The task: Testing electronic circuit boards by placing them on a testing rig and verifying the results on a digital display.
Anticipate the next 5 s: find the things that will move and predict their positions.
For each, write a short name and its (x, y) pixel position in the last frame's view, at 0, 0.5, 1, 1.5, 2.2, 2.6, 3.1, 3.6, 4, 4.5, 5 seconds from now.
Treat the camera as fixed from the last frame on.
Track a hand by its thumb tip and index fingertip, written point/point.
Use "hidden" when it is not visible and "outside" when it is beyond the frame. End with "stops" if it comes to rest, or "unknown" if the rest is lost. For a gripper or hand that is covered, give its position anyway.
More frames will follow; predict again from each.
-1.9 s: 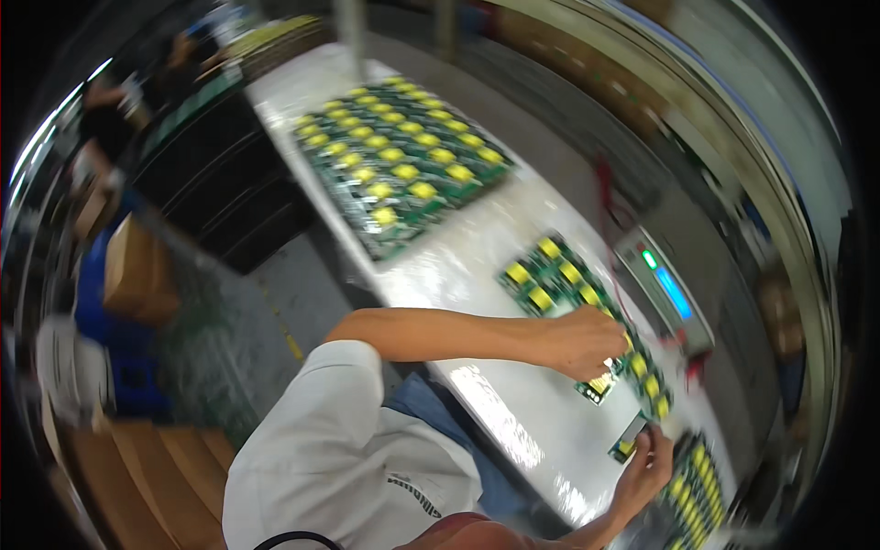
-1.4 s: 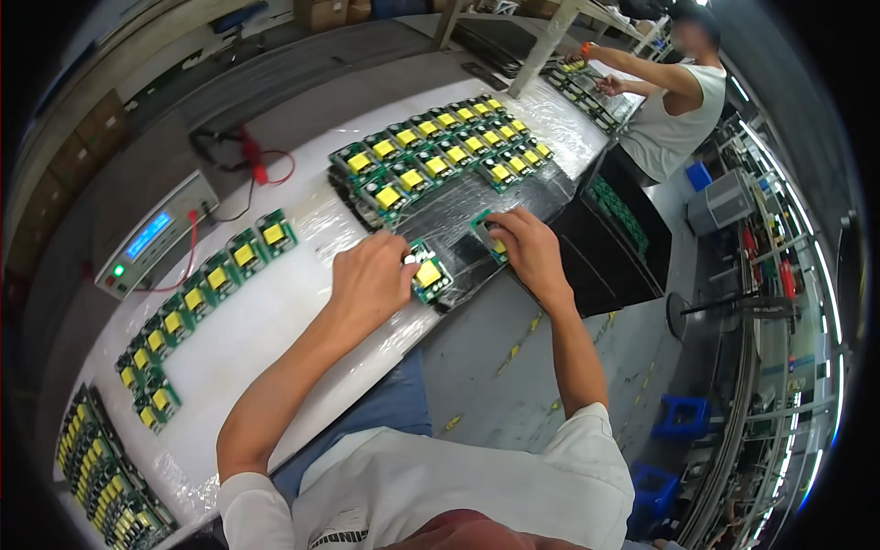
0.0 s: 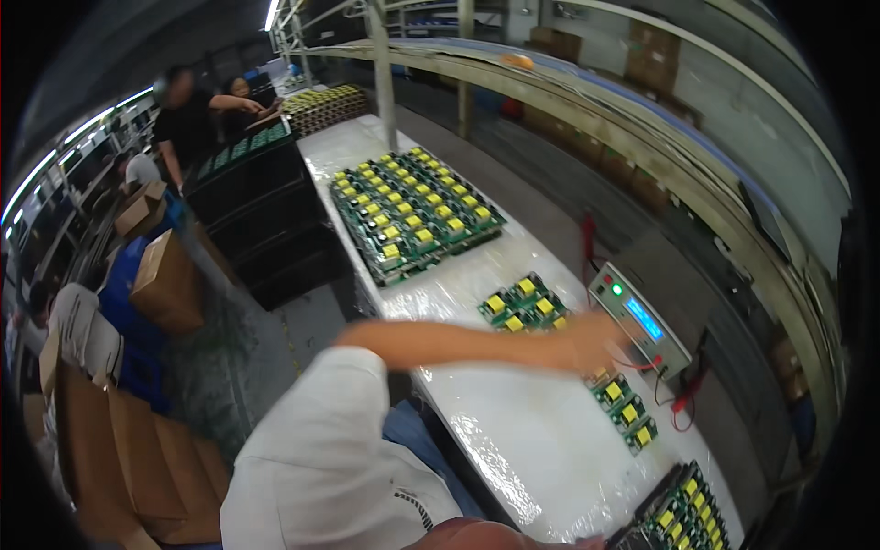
green circuit board with yellow transformer: (495, 304) (495, 304) (495, 304) (495, 304) (485, 284) (559, 426) (627, 535) (625, 545) (628, 541) (627, 548) hidden
green circuit board with yellow transformer: (514, 323) (514, 323) (514, 323) (514, 323) (488, 305) (608, 486) outside outside (648, 549) outside hidden
left hand: (606, 360)/(626, 338) (319, 143)/(314, 140) (327, 151)/(323, 145) (404, 215)/(409, 209) (482, 288)/(493, 287) (559, 409)/(570, 406) (636, 521)/(639, 514) (636, 531)/(638, 524) (639, 526)/(642, 520) (634, 532)/(637, 526) (599, 532)/(600, 532)
right hand: (594, 539)/(595, 538) (545, 494)/(546, 489) (541, 513)/(544, 508) (525, 485)/(535, 475) (514, 314)/(515, 316) (610, 480)/(625, 474) (649, 545)/(651, 546) (651, 542)/(651, 544) (651, 541)/(653, 542) (648, 548)/(654, 547) (673, 429)/(673, 420)

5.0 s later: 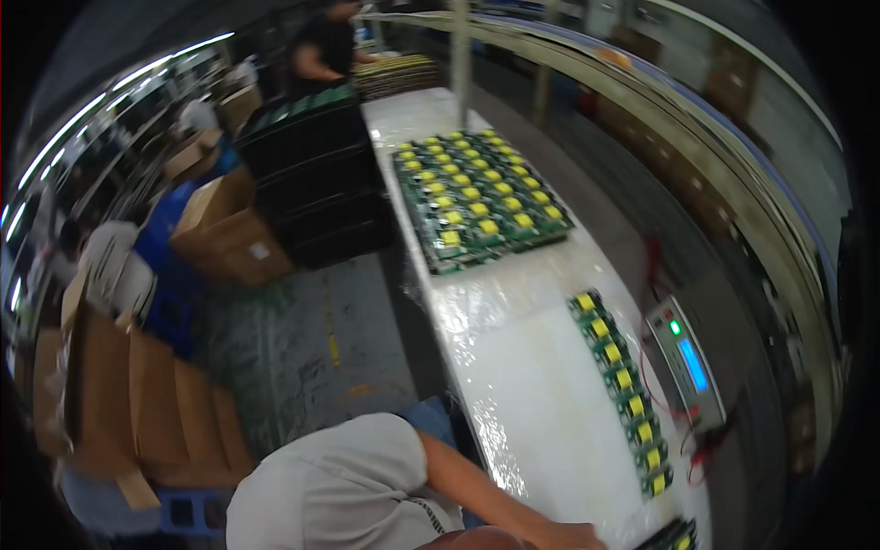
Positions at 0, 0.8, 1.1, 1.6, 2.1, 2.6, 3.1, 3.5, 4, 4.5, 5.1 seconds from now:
left hand: outside (498, 425)/(499, 431) (483, 414)/(483, 416) (494, 432)/(486, 431) (252, 203)/(276, 223) (271, 212)/(265, 209) (510, 359)/(494, 361) (567, 436)/(565, 429) (613, 489)/(619, 483) (656, 548)/(662, 539) (663, 533)/(666, 526)
right hand: (683, 471)/(685, 461) (515, 408)/(518, 406) (520, 414)/(523, 410) (523, 438)/(529, 433) (528, 437)/(533, 432) (526, 445)/(526, 438) (535, 475)/(537, 475) (546, 491)/(550, 490) outside outside outside

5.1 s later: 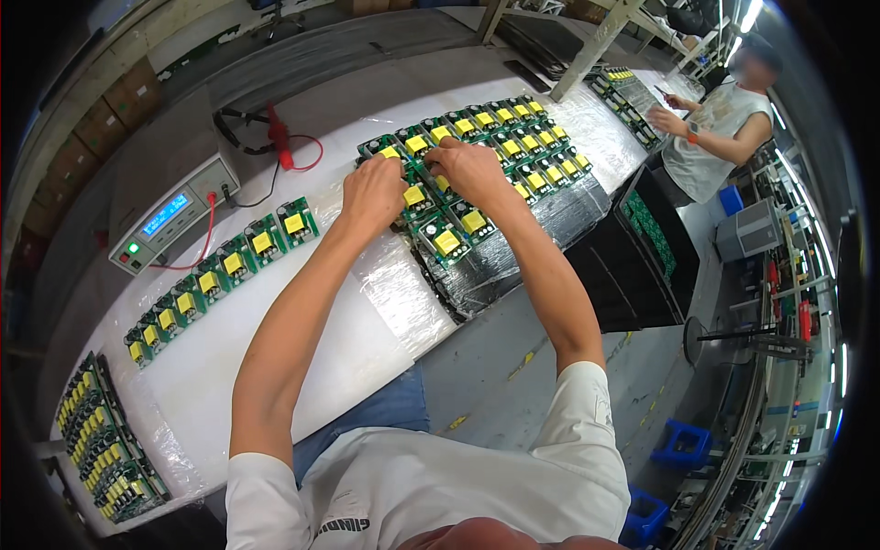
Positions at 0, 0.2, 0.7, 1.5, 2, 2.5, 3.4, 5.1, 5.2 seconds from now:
green circuit board with yellow transformer: (294, 223) (294, 223) (294, 223) (304, 222) (336, 218) (612, 214) (590, 179) (602, 188) (602, 188)
green circuit board with yellow transformer: (263, 242) (263, 242) (263, 242) (266, 244) (290, 244) (577, 224) (580, 196) (590, 197) (590, 197)
green circuit board with yellow transformer: (232, 263) (232, 263) (232, 263) (232, 263) (232, 263) (232, 263) (232, 263) (352, 266) (498, 258)
green circuit board with yellow transformer: (208, 282) (208, 282) (208, 282) (208, 282) (208, 282) (208, 282) (208, 282) (273, 321) (388, 310)
left hand: (398, 184)/(392, 179) (399, 183)/(392, 180) (378, 242)/(373, 233) (253, 237)/(250, 235) (274, 238)/(270, 231) (565, 209)/(552, 203) (570, 186)/(557, 181) (267, 301)/(260, 299) (371, 297)/(363, 290)
right hand: (435, 170)/(432, 164) (433, 172)/(432, 166) (439, 259)/(436, 248) (302, 212)/(308, 198) (341, 208)/(346, 203) (608, 204)/(608, 200) (585, 180)/(583, 171) (360, 246)/(357, 237) (497, 246)/(494, 236)

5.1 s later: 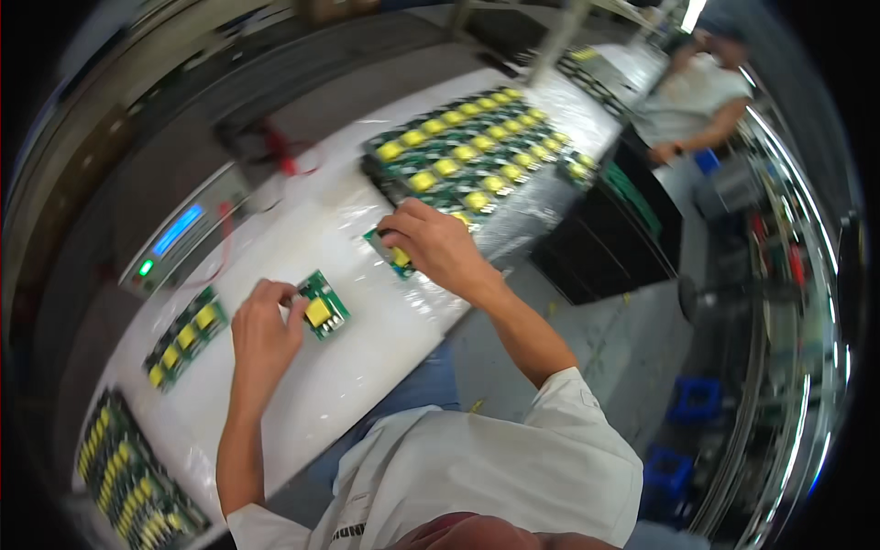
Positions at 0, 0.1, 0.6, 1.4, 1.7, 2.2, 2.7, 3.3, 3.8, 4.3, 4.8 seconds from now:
green circuit board with yellow transformer: (393, 250) (522, 236) (568, 186) (587, 192) stops
green circuit board with yellow transformer: (319, 308) (433, 287) (564, 215) (574, 201) stops
green circuit board with yellow transformer: (206, 316) (206, 316) (206, 316) (206, 316) (206, 316) (226, 293) (378, 299) (546, 209) (547, 204) (566, 218) (566, 218)
green circuit board with yellow transformer: (187, 337) (187, 337) (187, 337) (187, 337) (187, 337) (206, 311) (305, 332) (539, 239) (541, 226) (548, 227) (548, 227)
green circuit board with yellow transformer: (157, 375) (157, 375) (157, 375) (157, 375) (157, 375) (157, 375) (157, 375) (157, 375) (157, 375) (157, 375) (169, 353)
left hand: (305, 292)/(298, 290) (412, 279)/(403, 273) (553, 203)/(538, 200) (530, 240)/(520, 227) (335, 341)/(330, 331) (200, 304)/(192, 296) (282, 329)/(274, 320) (525, 228)/(509, 224) (522, 217)/(508, 212) (354, 322)/(350, 311) (167, 336)/(164, 328)
right hand: (397, 232)/(393, 224) (519, 227)/(517, 217) (567, 186)/(566, 181) (576, 224)/(574, 219) (406, 299)/(397, 289) (220, 285)/(225, 273) (377, 290)/(366, 274) (542, 209)/(541, 202) (541, 207)/(539, 201) (445, 305)/(437, 298) (182, 323)/(184, 310)

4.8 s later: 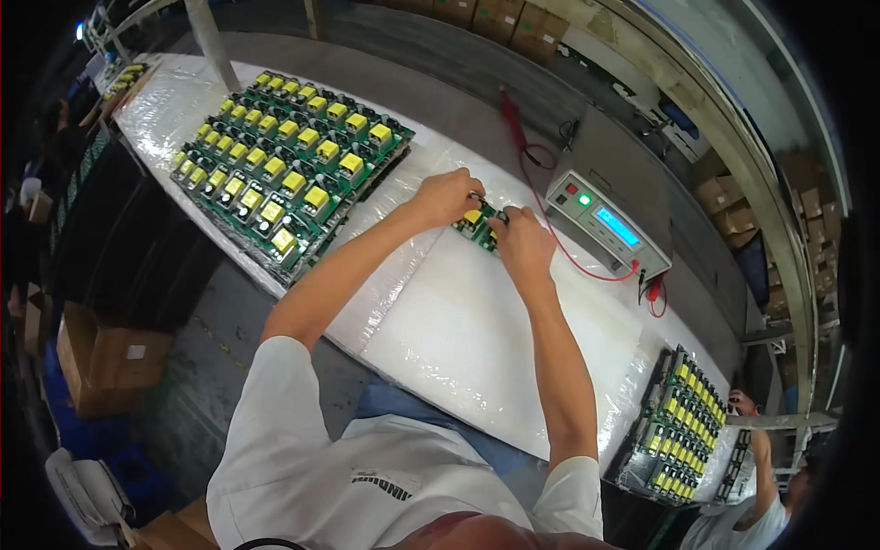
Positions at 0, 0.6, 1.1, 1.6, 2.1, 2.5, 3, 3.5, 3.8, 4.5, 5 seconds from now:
green circuit board with yellow transformer: (495, 234) (630, 430) (649, 477) (651, 472) (656, 475) hidden hidden hidden hidden hidden hidden
green circuit board with yellow transformer: (472, 217) (577, 386) (632, 476) (634, 471) (637, 472) hidden hidden hidden hidden hidden hidden
left hand: (473, 204)/(476, 198) (551, 356)/(553, 348) (629, 460)/(625, 449) (632, 453)/(629, 445) (635, 456)/(636, 448) (596, 437)/(606, 426) (258, 222)/(248, 195) (258, 243)/(241, 213) (317, 291)/(279, 263) (310, 265)/(268, 241) (325, 266)/(286, 234)
right hand: (499, 222)/(509, 221) (614, 423)/(628, 407) (645, 467)/(652, 461) (645, 458)/(650, 455) (647, 465)/(656, 459) (612, 477)/(615, 470) (368, 347)/(375, 303) (284, 251)/(290, 211) (278, 239)/(283, 206) (274, 226)/(272, 210) (256, 209)/(256, 194)

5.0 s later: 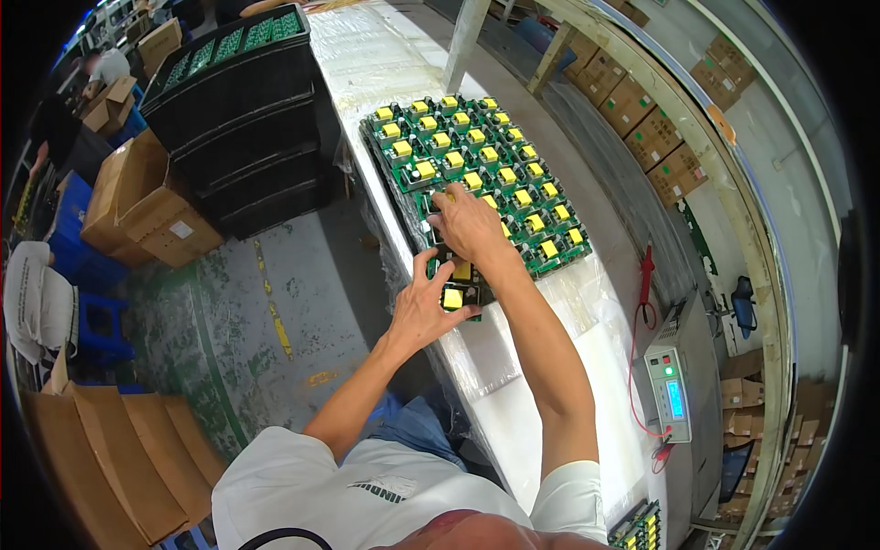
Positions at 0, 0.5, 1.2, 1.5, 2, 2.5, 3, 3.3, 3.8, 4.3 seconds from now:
pair of green circuit boards with yellow transformers: (457, 286) (434, 295) (381, 329) (396, 339) (413, 344) (427, 353) (409, 334) (408, 326) (399, 316) (415, 333)
pair of green circuit boards with yellow transformers: (439, 213) (437, 225) (435, 258) (436, 268) (454, 285) (460, 285) (446, 281) (439, 273) (436, 278) (523, 349)
left hand: (472, 312)/(455, 263) (453, 323)/(431, 271) (390, 352)/(369, 298) (397, 361)/(387, 302) (415, 365)/(405, 305) (428, 378)/(421, 318) (407, 356)/(404, 299) (400, 317)/(400, 284) (384, 306)/(390, 279) (396, 319)/(411, 283)
right hand: (436, 219)/(441, 205) (419, 226)/(438, 203) (418, 271)/(428, 224) (424, 275)/(436, 237) (436, 271)/(456, 256) (425, 276)/(458, 260) (407, 269)/(456, 244) (426, 275)/(462, 247) (423, 309)/(425, 253) (482, 368)/(523, 313)

